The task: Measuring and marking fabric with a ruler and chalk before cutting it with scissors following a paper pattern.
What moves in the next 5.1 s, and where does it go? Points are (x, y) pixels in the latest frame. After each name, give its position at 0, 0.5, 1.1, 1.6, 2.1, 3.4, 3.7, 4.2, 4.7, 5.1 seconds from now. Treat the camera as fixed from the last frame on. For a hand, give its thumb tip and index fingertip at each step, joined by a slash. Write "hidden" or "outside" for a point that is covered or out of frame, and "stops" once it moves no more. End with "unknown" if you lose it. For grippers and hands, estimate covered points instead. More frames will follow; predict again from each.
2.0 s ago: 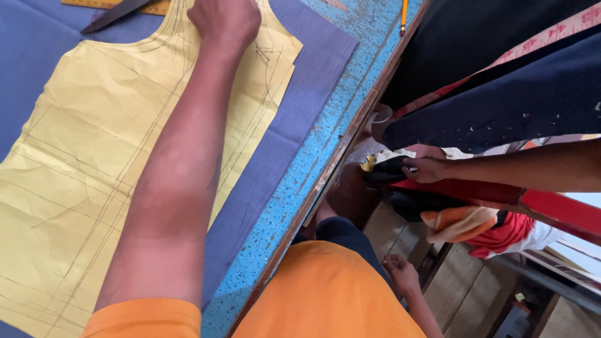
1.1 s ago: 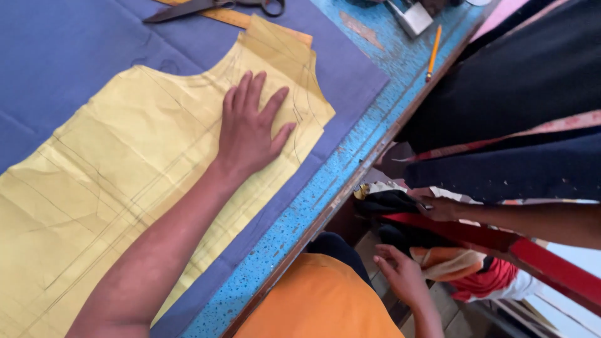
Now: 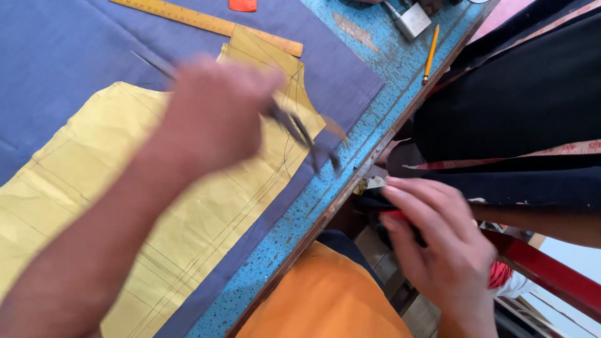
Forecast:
large black tailor's scissors: (268, 108) (349, 189) (357, 198) (338, 184) (334, 184) (324, 181) (322, 181) (313, 183) (303, 177) (296, 179)
left hand: (240, 112)/(259, 108) (301, 138)/(330, 114) (286, 158)/(280, 106) stops
right hand: (383, 216)/(383, 193) (370, 239)/(364, 225) (394, 243)/(384, 232) (365, 231)/(359, 218) (363, 233)/(356, 219) (351, 230)/(345, 217) (346, 233)/(343, 220) (336, 237)/(331, 223) (321, 233)/(320, 219) (312, 234)/(312, 220)

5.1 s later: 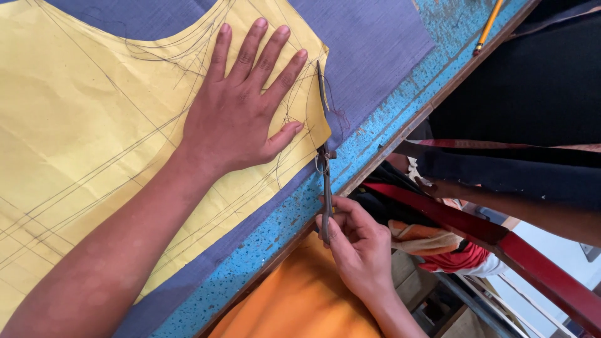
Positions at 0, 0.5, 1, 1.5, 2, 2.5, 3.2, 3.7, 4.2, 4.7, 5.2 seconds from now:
large black tailor's scissors: (325, 157) (314, 156) (310, 155) (305, 161) (298, 166) (291, 165) (373, 206) (384, 226) (387, 267) (413, 280) (459, 264)
left hand: (305, 124)/(308, 49) (287, 108)/(307, 49) (287, 108)/(306, 49) (287, 107)/(305, 51) (287, 108)/(304, 50) (289, 107)/(305, 51) (293, 112)/(305, 48) (308, 167)/(338, 97) (340, 257)/(333, 263) (252, 276)/(182, 324) outside
right hand: (325, 219)/(325, 202) (304, 211)/(303, 196) (297, 205)/(297, 196) (290, 203)/(290, 196) (285, 195)/(285, 191) (281, 190)/(278, 188) (369, 258)/(363, 244) (387, 287)/(381, 270) outside/(405, 304) (492, 334)/(450, 284) (554, 306)/(495, 252)

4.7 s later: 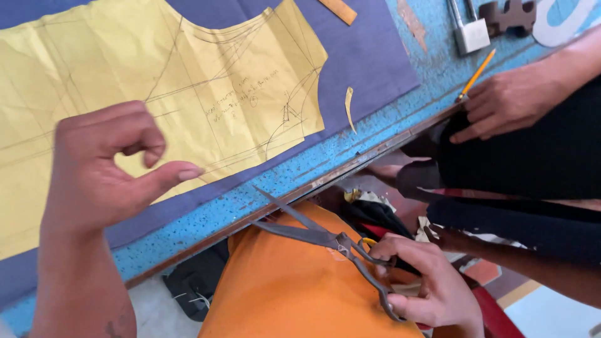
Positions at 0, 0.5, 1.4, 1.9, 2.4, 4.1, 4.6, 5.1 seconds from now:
large black tailor's scissors: (340, 244) (383, 245) (384, 166) (305, 137) (297, 167) (414, 75) (418, 60) (382, 88)
left hand: (208, 163)/(152, 171) (80, 236)/(94, 243) (212, 187)/(160, 208) (290, 154)/(284, 144) (283, 235)/(257, 247) (394, 133)/(388, 107) (285, 163)/(257, 146) (399, 93)/(395, 97)
right hand: (385, 293)/(373, 264) (448, 289)/(421, 249) (417, 224)/(421, 184) (325, 196)/(343, 159) (292, 202)/(326, 189) (465, 114)/(417, 124) (430, 120)/(452, 93) (399, 140)/(424, 104)

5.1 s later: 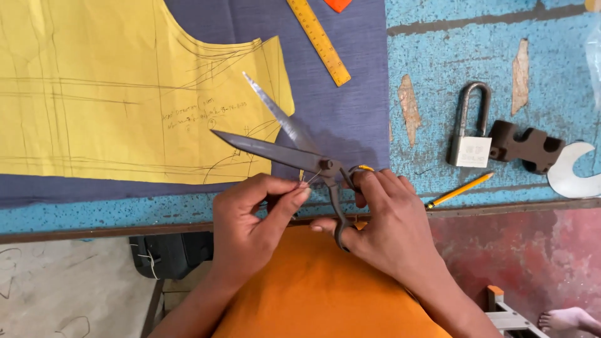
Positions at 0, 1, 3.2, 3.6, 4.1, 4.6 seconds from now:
large black tailor's scissors: (324, 166) (305, 200) (455, 88) (448, 91) (455, 102) (455, 102)
yellow paper pattern: (113, 99) (113, 99) (113, 99) (126, 96) (144, 93) (176, 84)
yellow-orange ruler: (318, 40) (318, 40) (318, 40) (318, 40) outside outside
orange tailor's chalk: (338, 5) (338, 5) (338, 5) (338, 5) outside outside
left hand: (303, 192)/(304, 192) (130, 143)/(136, 151) (33, 220)/(41, 225) (156, 148)/(125, 108) (180, 148)/(151, 103) (237, 122)/(200, 82)
right hand: (313, 226)/(359, 202) (317, 240)/(344, 204) (429, 128)/(477, 112) (427, 137)/(453, 111) (333, 41)/(331, 0) (401, 16)/outside

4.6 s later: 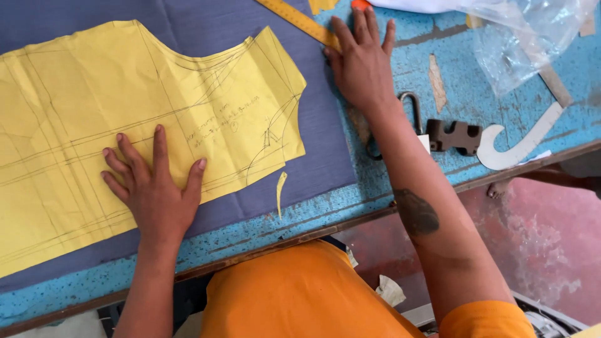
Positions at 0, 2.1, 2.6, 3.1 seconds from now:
yellow paper pattern: (131, 136) (193, 109) stops
yellow-orange ruler: (299, 21) (289, 9) stops
right hand: (328, 47)/(332, 20) (267, 215)/(272, 197) (304, 247)/(310, 250) (527, 207)/(542, 212)

